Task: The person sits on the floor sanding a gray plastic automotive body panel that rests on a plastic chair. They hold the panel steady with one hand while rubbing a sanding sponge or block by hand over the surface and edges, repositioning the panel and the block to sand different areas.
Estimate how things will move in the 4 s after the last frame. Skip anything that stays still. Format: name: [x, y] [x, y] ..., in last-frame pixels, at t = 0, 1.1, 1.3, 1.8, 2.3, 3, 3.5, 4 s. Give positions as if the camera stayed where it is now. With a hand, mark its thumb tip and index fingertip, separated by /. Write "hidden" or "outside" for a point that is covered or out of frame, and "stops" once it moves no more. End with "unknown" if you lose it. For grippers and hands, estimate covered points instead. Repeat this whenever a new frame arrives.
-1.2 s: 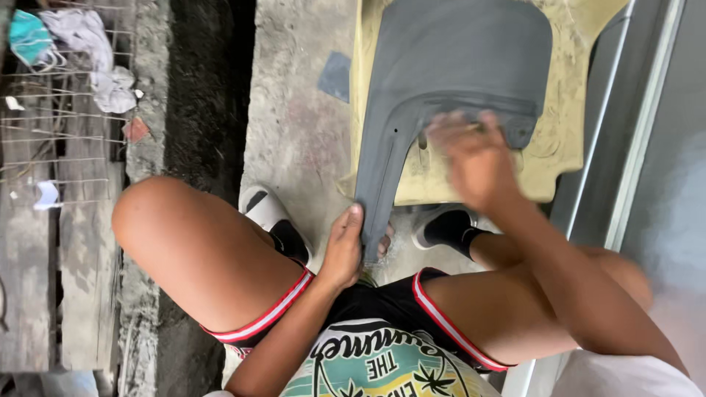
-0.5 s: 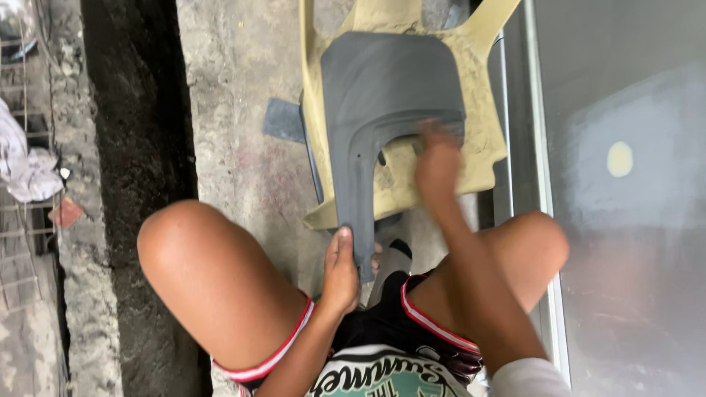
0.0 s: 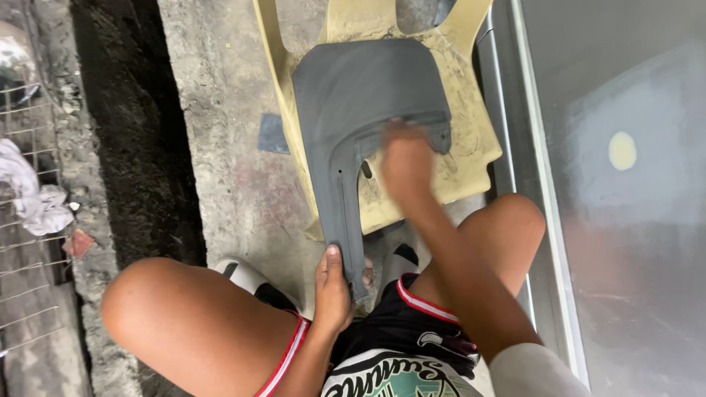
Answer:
gray and yellow sanding sponge: [399, 125] [416, 87] [315, 154] [315, 170] [320, 174] [319, 144] [313, 127] [314, 145]
left hand: [330, 246]/[357, 254] [328, 243]/[355, 249] [329, 245]/[355, 250] [316, 244]/[343, 244] [349, 301]/[351, 268] [353, 301]/[370, 290] [358, 297]/[366, 294] [360, 295]/[367, 292]
right hand: [393, 153]/[385, 126] [416, 107]/[404, 84] [340, 170]/[309, 160] [339, 188]/[306, 178] [345, 234]/[310, 190] [334, 195]/[313, 143] [323, 183]/[308, 123] [330, 221]/[304, 166]

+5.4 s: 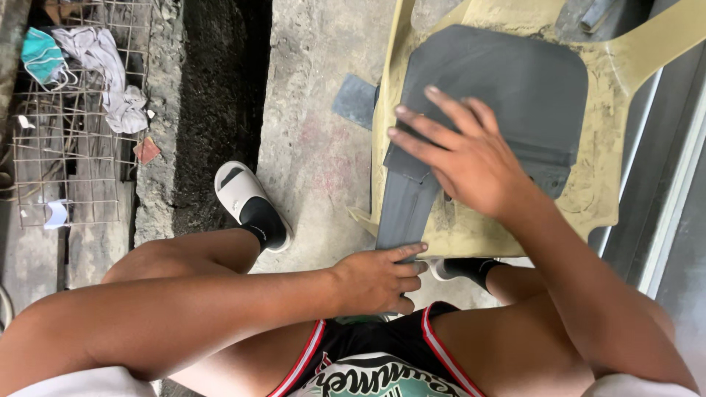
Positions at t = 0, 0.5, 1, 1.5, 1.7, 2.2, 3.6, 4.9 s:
gray plastic body panel: [485, 101] [469, 118] [474, 116] [468, 113] [479, 108] [466, 113] [485, 109] [481, 109]
gray and yellow sanding sponge: [408, 158] [544, 56] [579, 79] [563, 65] [451, 119] [538, 60] [430, 117] [393, 173]
right hand: [438, 160]/[394, 134] [560, 77]/[546, 45] [577, 107]/[590, 93] [561, 85]/[556, 56] [463, 172]/[425, 145] [543, 79]/[545, 52] [453, 161]/[426, 128] [428, 188]/[395, 173]

